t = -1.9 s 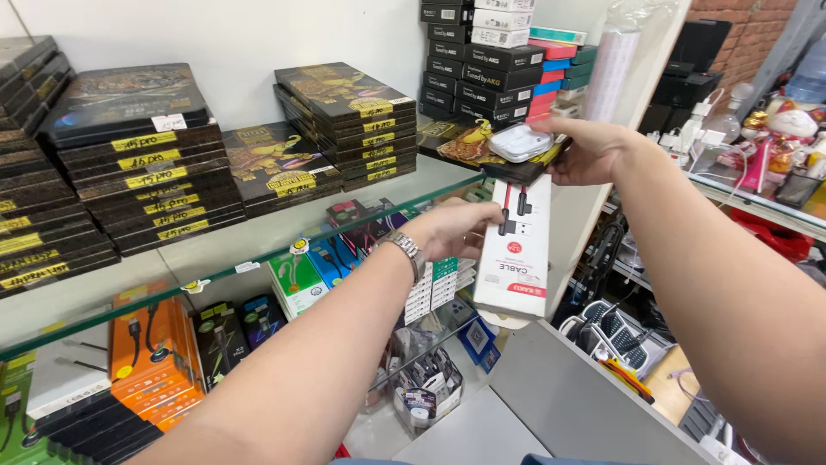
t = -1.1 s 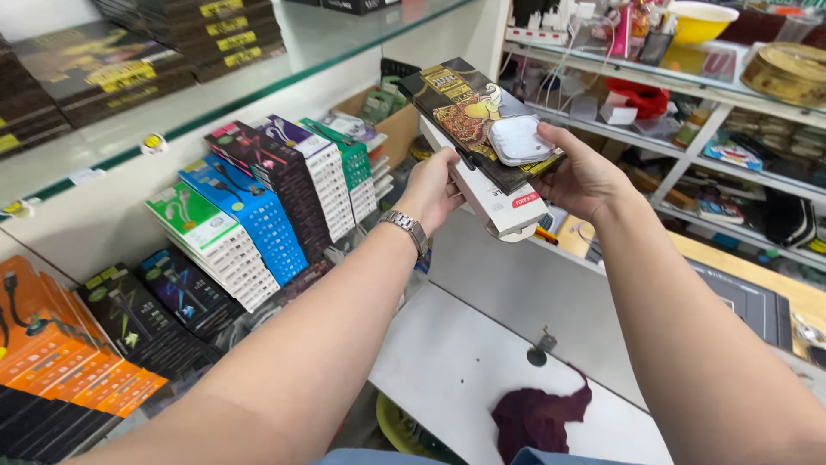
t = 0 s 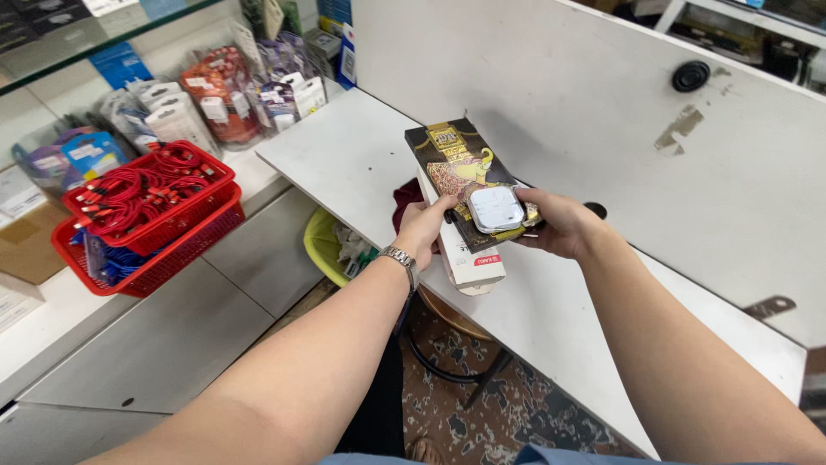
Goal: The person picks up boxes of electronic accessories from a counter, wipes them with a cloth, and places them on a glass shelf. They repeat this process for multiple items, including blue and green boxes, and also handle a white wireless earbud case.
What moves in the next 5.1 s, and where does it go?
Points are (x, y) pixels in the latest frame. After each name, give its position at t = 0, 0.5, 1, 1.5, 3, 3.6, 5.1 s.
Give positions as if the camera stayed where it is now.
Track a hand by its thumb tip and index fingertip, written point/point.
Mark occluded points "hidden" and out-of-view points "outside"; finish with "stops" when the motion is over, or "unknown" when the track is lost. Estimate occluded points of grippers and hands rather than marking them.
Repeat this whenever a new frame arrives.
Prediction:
black and gold elephant box: (470, 181) (535, 239) (541, 236) (527, 244) (529, 262) stops
white cable box: (458, 248) (492, 281) (483, 278) (475, 275) stops
white earbud case: (496, 208) (535, 274) (533, 273) (521, 178) (528, 131) (651, 134) (641, 172)
left hand: (453, 199)/(454, 207) (508, 250)/(491, 250) (543, 250)/(535, 210) (505, 149)/(537, 182) (523, 97)/(523, 121) (619, 146)/(615, 139) (635, 130)/(629, 150)
right hand: (519, 190)/(508, 201) (563, 271)/(560, 272) (557, 278)/(556, 268) (555, 254)/(554, 251) (529, 142)/(538, 126) (700, 142)/(676, 131) (684, 192)/(657, 161)

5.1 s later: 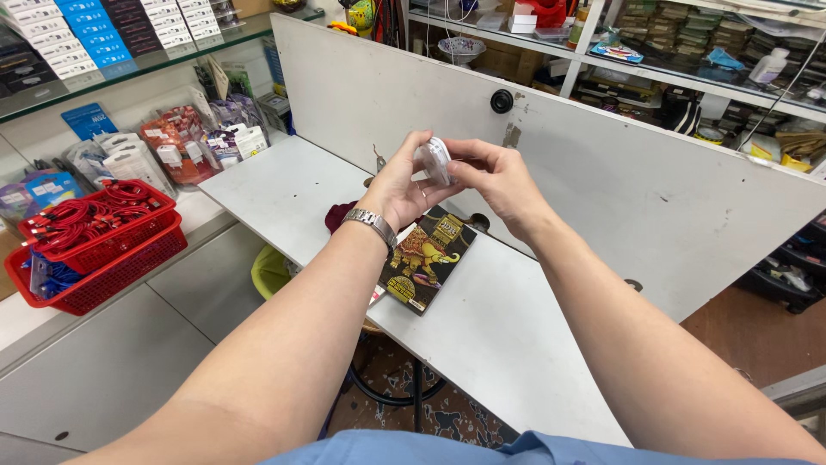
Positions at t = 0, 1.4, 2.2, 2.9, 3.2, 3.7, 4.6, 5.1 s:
white earbud case: (436, 160) (463, 159) (323, 173) (329, 156) (332, 155) (397, 177) (518, 297) (518, 297)
maroon cloth: (339, 216) (339, 216) (339, 216) (286, 155) (325, 164) (355, 207) (355, 207) (349, 200)
left hand: (428, 130)/(442, 151) (447, 151)/(447, 151) (313, 166)/(324, 170) (321, 135)/(336, 139) (319, 134)/(333, 140) (376, 162)/(385, 166) (416, 214)/(421, 215) (337, 199)/(338, 206)
right hand: (449, 166)/(439, 149) (483, 136)/(463, 142) (361, 209)/(375, 189) (317, 133)/(316, 126) (361, 125)/(368, 125) (396, 167)/(398, 170) (504, 252)/(524, 243) (361, 209)/(357, 206)

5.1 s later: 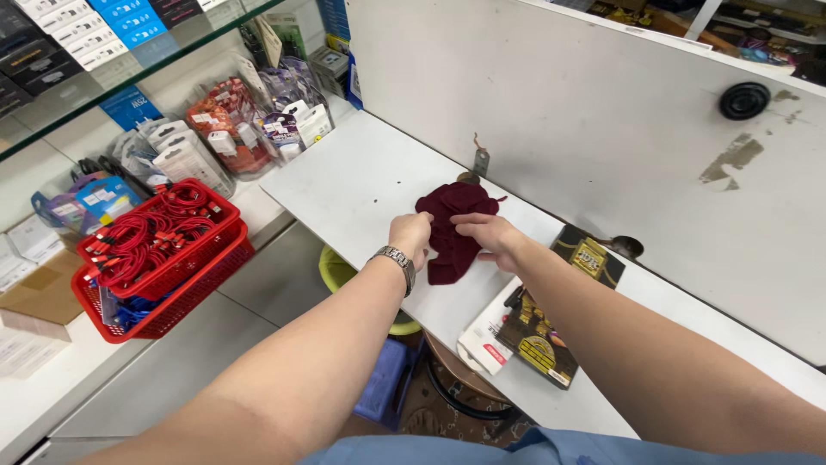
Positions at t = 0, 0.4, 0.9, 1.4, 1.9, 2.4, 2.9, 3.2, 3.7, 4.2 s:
black and gold elephant box: (549, 320) (549, 320) (564, 294) (603, 299) (605, 308) (551, 264) (602, 299) (560, 276) (504, 242) (544, 283)
maroon cloth: (454, 227) (520, 166) (736, 225) (633, 233) (647, 215) (650, 293) (681, 281) (627, 274) (654, 305) (566, 218)
left hand: (430, 216)/(429, 220) (505, 234)/(503, 246) (562, 243)/(552, 243) (552, 200)/(552, 191) (552, 204)/(557, 189) (464, 175)/(474, 163) (511, 202)/(533, 191) (477, 203)/(502, 197) (439, 226)/(454, 219) (502, 199)/(508, 196)
right hand: (462, 229)/(453, 220) (568, 129)/(551, 130) (812, 186)/(763, 176) (578, 247)/(598, 206) (603, 190)/(631, 163) (595, 219)/(594, 206) (620, 202)/(625, 175) (573, 266)/(575, 229) (615, 239)/(636, 217) (527, 195)/(539, 159)

